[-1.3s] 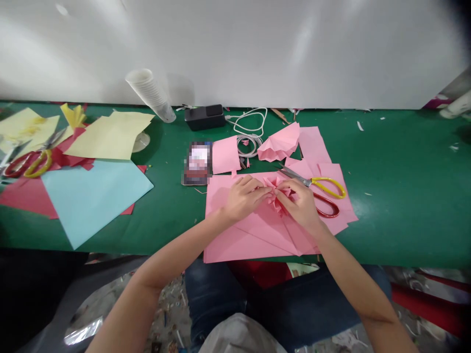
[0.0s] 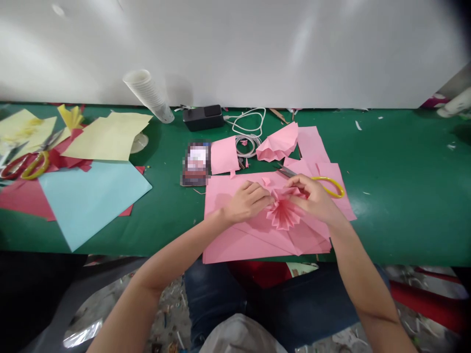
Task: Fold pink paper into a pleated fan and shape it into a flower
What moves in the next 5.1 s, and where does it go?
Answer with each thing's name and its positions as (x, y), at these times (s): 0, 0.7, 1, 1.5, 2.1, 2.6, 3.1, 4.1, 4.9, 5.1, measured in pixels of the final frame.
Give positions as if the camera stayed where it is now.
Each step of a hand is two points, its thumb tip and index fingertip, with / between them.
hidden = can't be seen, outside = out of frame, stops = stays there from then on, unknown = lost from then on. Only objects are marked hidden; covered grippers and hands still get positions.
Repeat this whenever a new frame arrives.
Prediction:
pink pleated paper flower: (283, 207) (280, 208) (281, 212) (282, 214) (283, 217) (287, 224) stops
left hand: (269, 201)/(271, 202) (267, 196)/(270, 199) (267, 199)/(270, 204) (270, 202)/(271, 206) (269, 201)/(276, 206) (273, 221)/(276, 222) (273, 223)/(275, 224) (270, 213)/(277, 216) stops
right hand: (288, 196)/(286, 189) (278, 192)/(278, 191) (276, 194)/(274, 197) (276, 198)/(277, 202) (281, 197)/(277, 197) (286, 216)/(281, 208) (285, 220)/(275, 206) (285, 217)/(275, 205) (282, 217)/(282, 213) (285, 219)/(281, 217)

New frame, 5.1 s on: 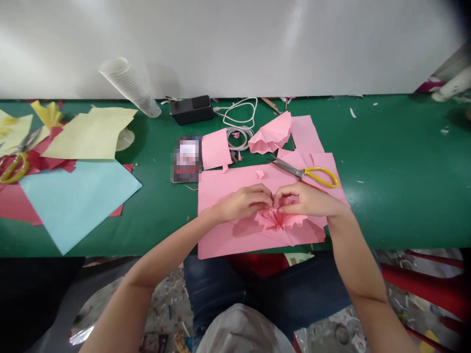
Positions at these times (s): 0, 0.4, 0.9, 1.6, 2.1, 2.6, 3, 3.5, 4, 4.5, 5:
pink pleated paper flower: (279, 216) (279, 211) (277, 213) (277, 195) (274, 186) (271, 185) (263, 177) (263, 178) (265, 183) (265, 185) (262, 186)
left hand: (267, 205)/(271, 210) (268, 204)/(267, 203) (266, 204)/(269, 206) (267, 195)/(262, 188) (269, 196)/(263, 185) (261, 188)/(256, 179) (256, 181)/(250, 169) (258, 181)/(252, 170) (257, 180)/(255, 170) (258, 181)/(255, 172) (258, 182)/(257, 176)
right hand: (279, 211)/(275, 210) (279, 198)/(273, 193) (281, 199)/(273, 197) (280, 177)/(278, 173) (281, 180)/(274, 171) (277, 178)/(275, 162) (266, 193)/(256, 191) (266, 187)/(258, 182) (266, 186)/(259, 178) (270, 179)/(263, 178) (262, 191)/(264, 182)

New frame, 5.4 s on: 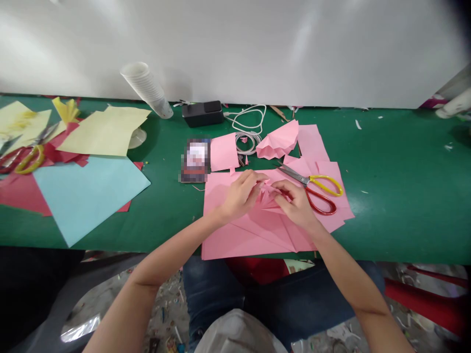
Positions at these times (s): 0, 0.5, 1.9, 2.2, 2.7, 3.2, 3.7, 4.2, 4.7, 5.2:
left hand: (261, 184)/(268, 182) (267, 195)/(264, 187) (260, 192)/(264, 195) (260, 191)/(264, 196) (261, 193)/(265, 201) (269, 207)/(268, 195) (267, 202)/(266, 190) (268, 197)/(265, 189) (268, 194)/(267, 182) (265, 191)/(266, 182)
right hand: (272, 193)/(269, 190) (275, 191)/(271, 188) (281, 194)/(278, 196) (280, 198)/(275, 202) (282, 200)/(275, 206) (286, 200)/(277, 203) (275, 199)/(276, 198) (275, 197)/(278, 197) (273, 192)/(275, 190) (273, 193)/(274, 192)

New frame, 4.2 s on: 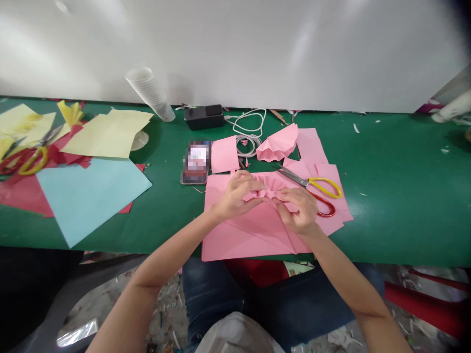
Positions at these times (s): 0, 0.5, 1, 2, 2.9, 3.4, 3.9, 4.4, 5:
left hand: (268, 199)/(265, 191) (268, 196)/(266, 184) (265, 193)/(265, 184) (262, 192)/(265, 185) (265, 195)/(265, 185) (254, 189)/(264, 181) (250, 172)/(245, 181) (255, 196)/(259, 178) (255, 187)/(256, 174)
right hand: (274, 198)/(278, 199) (273, 194)/(274, 192) (273, 195)/(274, 194) (276, 194)/(281, 195) (268, 197)/(273, 190) (265, 199)/(270, 184) (261, 207)/(264, 197) (253, 225)/(258, 196) (261, 203)/(260, 194)

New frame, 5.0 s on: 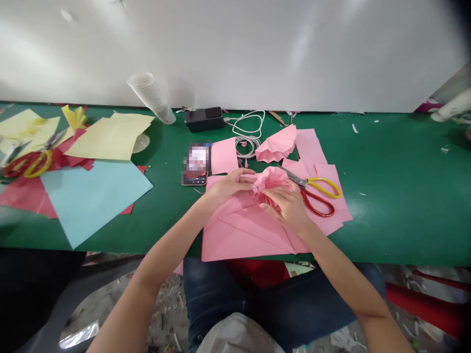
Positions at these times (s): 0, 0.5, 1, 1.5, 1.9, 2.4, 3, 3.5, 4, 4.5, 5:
left hand: (255, 187)/(255, 174) (254, 186)/(254, 173) (256, 186)/(256, 174) (261, 190)/(258, 172) (266, 195)/(263, 176) (267, 196)/(267, 182) (268, 193)/(267, 182) (267, 193)/(266, 182) (268, 193)/(267, 185) (267, 193)/(266, 183) (190, 153)/(200, 146)
right hand: (260, 203)/(259, 194) (259, 204)/(259, 191) (260, 205)/(258, 190) (264, 198)/(260, 195) (268, 195)/(269, 198) (271, 197)/(272, 202) (270, 196)/(271, 199) (268, 195)/(270, 200) (269, 194)/(270, 201) (269, 194)/(269, 197) (271, 192)/(271, 197)

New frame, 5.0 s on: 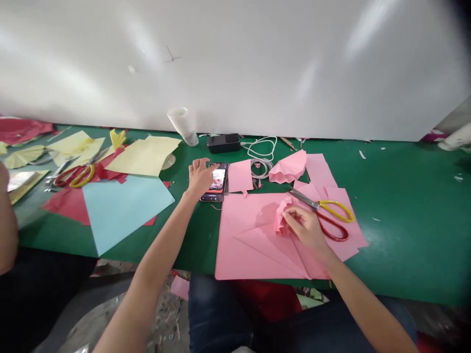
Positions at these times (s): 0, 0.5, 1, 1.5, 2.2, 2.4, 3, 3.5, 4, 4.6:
left hand: (209, 172)/(218, 165) (206, 173)/(215, 167) (202, 176)/(208, 171) (204, 171)/(209, 167) (205, 174)/(211, 168) (206, 174)/(214, 170) (205, 174)/(213, 172) (205, 173)/(212, 171) (205, 173)/(213, 172) (200, 171)/(206, 166)

